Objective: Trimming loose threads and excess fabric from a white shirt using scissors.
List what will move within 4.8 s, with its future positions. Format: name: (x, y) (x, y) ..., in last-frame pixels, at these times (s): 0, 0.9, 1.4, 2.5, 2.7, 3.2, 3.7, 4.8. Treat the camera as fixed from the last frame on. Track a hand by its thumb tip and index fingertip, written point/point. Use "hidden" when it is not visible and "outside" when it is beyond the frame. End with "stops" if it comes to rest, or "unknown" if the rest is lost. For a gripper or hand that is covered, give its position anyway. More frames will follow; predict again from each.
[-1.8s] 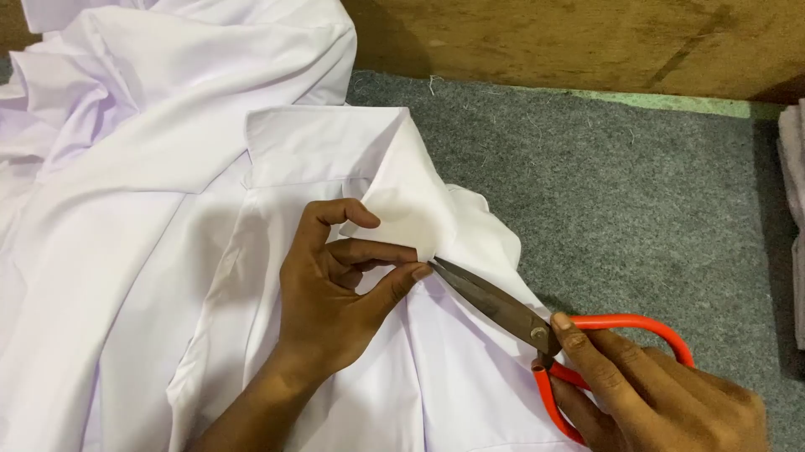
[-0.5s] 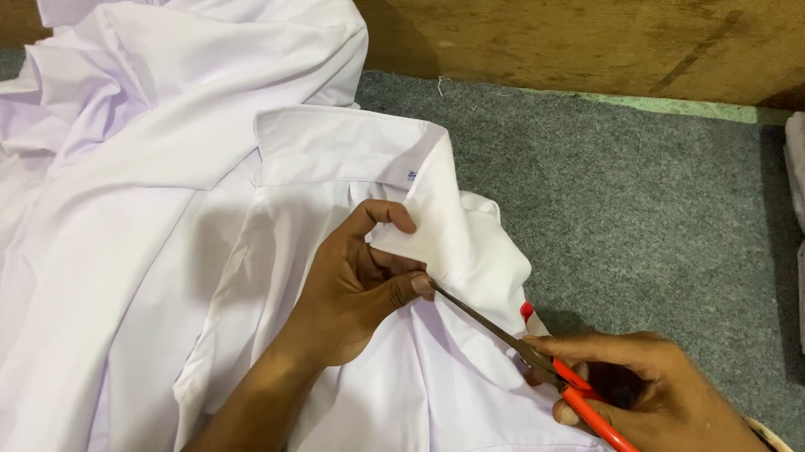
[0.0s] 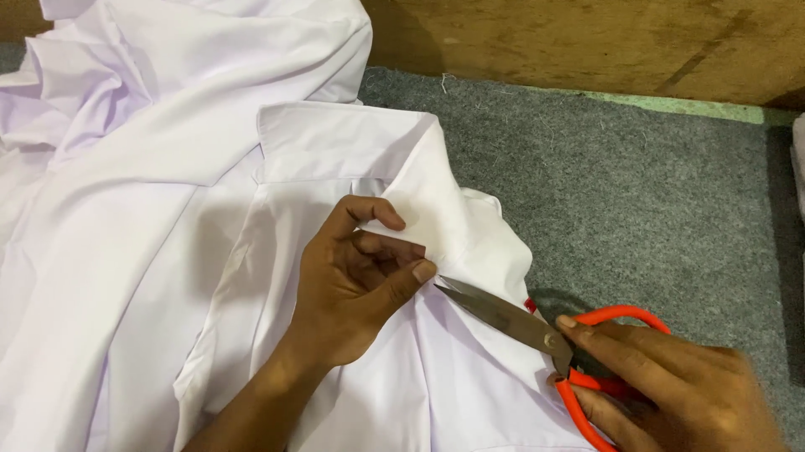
red-handled scissors: (561, 349) (568, 339) (565, 340) (563, 344) (563, 343) (561, 345) (562, 346) (656, 274)
left hand: (429, 270)/(399, 228) (431, 277)/(396, 223) (430, 278)/(394, 222) (442, 286)/(404, 231) (440, 286)/(408, 232) (446, 292)/(413, 241) (446, 292)/(413, 241) (433, 271)/(406, 225)
right hand: (574, 393)/(571, 326) (574, 371)/(580, 315) (578, 373)/(581, 321) (568, 379)/(580, 327) (569, 378)/(581, 330) (566, 380)/(579, 328) (567, 371)/(581, 330) (629, 314)/(657, 257)

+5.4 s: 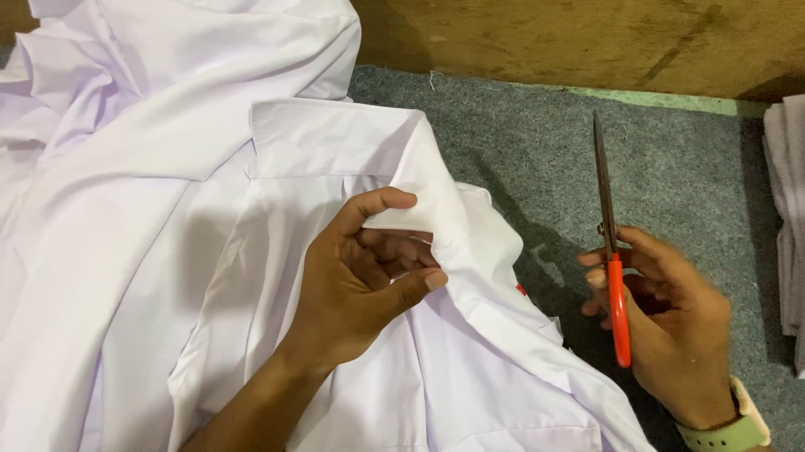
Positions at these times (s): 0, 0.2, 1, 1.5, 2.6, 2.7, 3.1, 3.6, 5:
red-handled scissors: (611, 245) (608, 250) (578, 399) (581, 423) (555, 356) (552, 354) (550, 323) (541, 322) (567, 341)
left hand: (440, 281)/(413, 205) (436, 279)/(416, 208) (423, 270)/(415, 195) (446, 288)/(441, 245) (430, 274)/(429, 254) (423, 268)/(427, 255) (428, 273)/(431, 279) (436, 288)/(445, 278) (447, 287)/(461, 220)
right hand: (597, 281)/(610, 232) (589, 292)/(608, 237) (634, 444)/(573, 397) (645, 448)/(573, 416) (546, 391)/(568, 327) (550, 389)/(567, 330) (528, 362)/(571, 305) (519, 354)/(545, 299) (544, 375)/(580, 316)

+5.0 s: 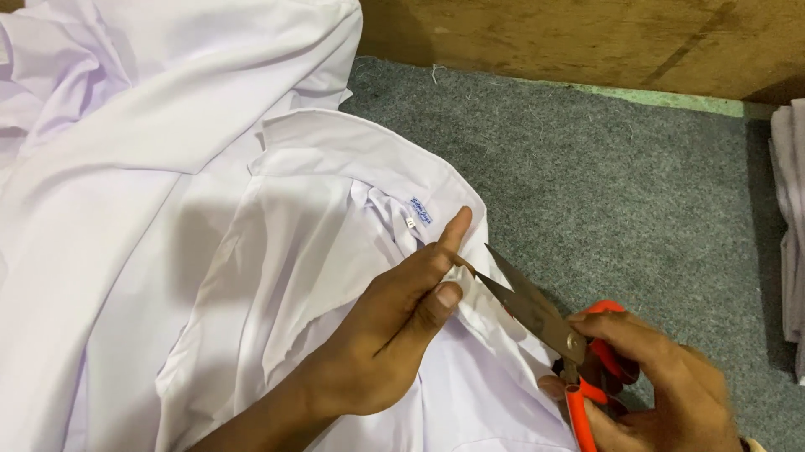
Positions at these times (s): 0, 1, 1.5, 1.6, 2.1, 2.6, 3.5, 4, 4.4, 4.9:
red-handled scissors: (571, 348) (564, 354) (557, 358) (557, 358) (553, 357) (552, 356) (553, 358) (551, 357) (554, 354) (586, 341)
left hand: (451, 292)/(466, 222) (464, 300)/(451, 285) (466, 318)/(453, 295) (465, 318)/(454, 299) (462, 320)/(453, 304) (462, 322)/(450, 308) (457, 323)/(445, 313) (456, 325)/(443, 314) (460, 318)/(453, 306) (468, 308)/(452, 294)
right hand: (547, 382)/(586, 323) (568, 385)/(575, 328) (559, 391)/(572, 334) (561, 395)/(570, 333) (557, 395)/(568, 336) (558, 388)/(562, 333) (554, 391)/(563, 332) (554, 390)/(563, 338) (568, 380)/(566, 330) (556, 383)/(596, 315)

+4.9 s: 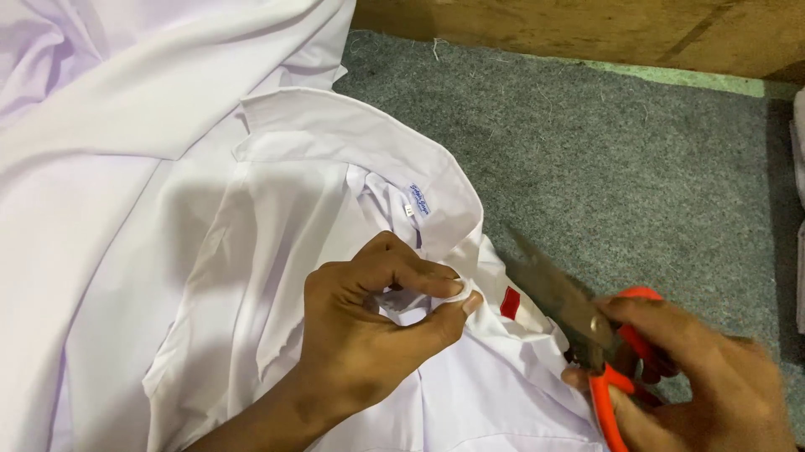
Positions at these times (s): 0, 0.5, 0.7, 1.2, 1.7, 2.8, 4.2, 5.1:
red-handled scissors: (596, 336) (561, 353) (560, 353) (561, 352) (561, 349) (656, 248) stops
white collared shirt: (351, 277) (353, 277) (353, 277) (353, 278) (354, 277) (365, 299) (376, 301) (393, 312)
left hand: (473, 304)/(456, 289) (464, 314)/(467, 288) (461, 312)/(444, 311) (460, 315)/(454, 303) (463, 312)/(457, 300) (443, 249)/(439, 228) (537, 377)/(544, 365) (756, 129)/(729, 140)
right hand: (564, 379)/(608, 310) (566, 391)/(569, 332) (569, 391)/(572, 334) (569, 393)/(574, 338) (573, 381)/(573, 330) (643, 289)/(668, 230) (591, 343)/(565, 358) (584, 308)/(581, 325)

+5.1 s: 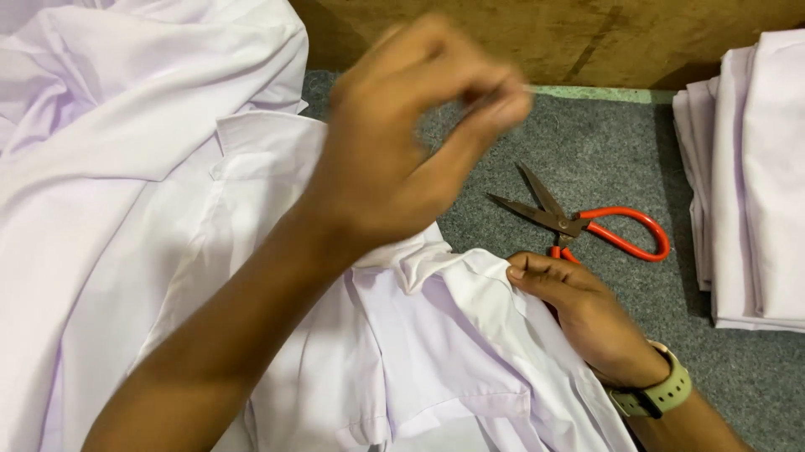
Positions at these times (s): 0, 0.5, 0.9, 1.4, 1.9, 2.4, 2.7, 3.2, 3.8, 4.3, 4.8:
white collared shirt: (352, 295) (353, 297) (353, 309) (350, 294) (331, 285) (328, 277) (332, 270) stops
right hand: (509, 275)/(509, 289) (515, 267)/(513, 279) (516, 275)/(509, 284) (489, 329)/(475, 313) (480, 329)/(468, 301) (494, 308)/(473, 289) (509, 313)/(476, 309) (512, 308)/(475, 292) (593, 228)/(602, 196) (579, 236)/(585, 203) (571, 256)/(578, 213)

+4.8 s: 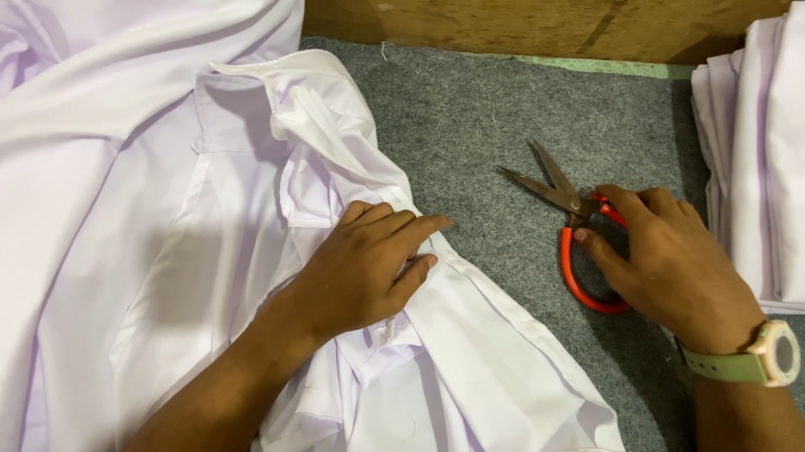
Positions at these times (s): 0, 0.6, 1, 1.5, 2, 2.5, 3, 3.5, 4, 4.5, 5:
red-handled scissors: (582, 210) (581, 221) (576, 223) (557, 236) (548, 263) (534, 279) (527, 274) (505, 276) (497, 276) (500, 279) (507, 277)
left hand: (429, 260)/(449, 225) (382, 295)/(423, 280) (402, 235)/(422, 211) (443, 261)/(449, 228) (445, 255)/(453, 262) (461, 273)/(463, 274) (477, 306)/(478, 278) (461, 311)/(456, 289) (465, 324)/(455, 294) (460, 318)/(454, 290) (464, 314)/(472, 295)
right hand: (583, 242)/(592, 197) (581, 258)/(602, 198) (567, 260)/(596, 236) (542, 275)/(551, 213) (506, 295)/(524, 228) (479, 305)/(517, 248) (482, 312)/(502, 252) (469, 319)/(477, 274) (471, 322)/(470, 270) (468, 327)/(474, 269) (473, 317)/(495, 246)

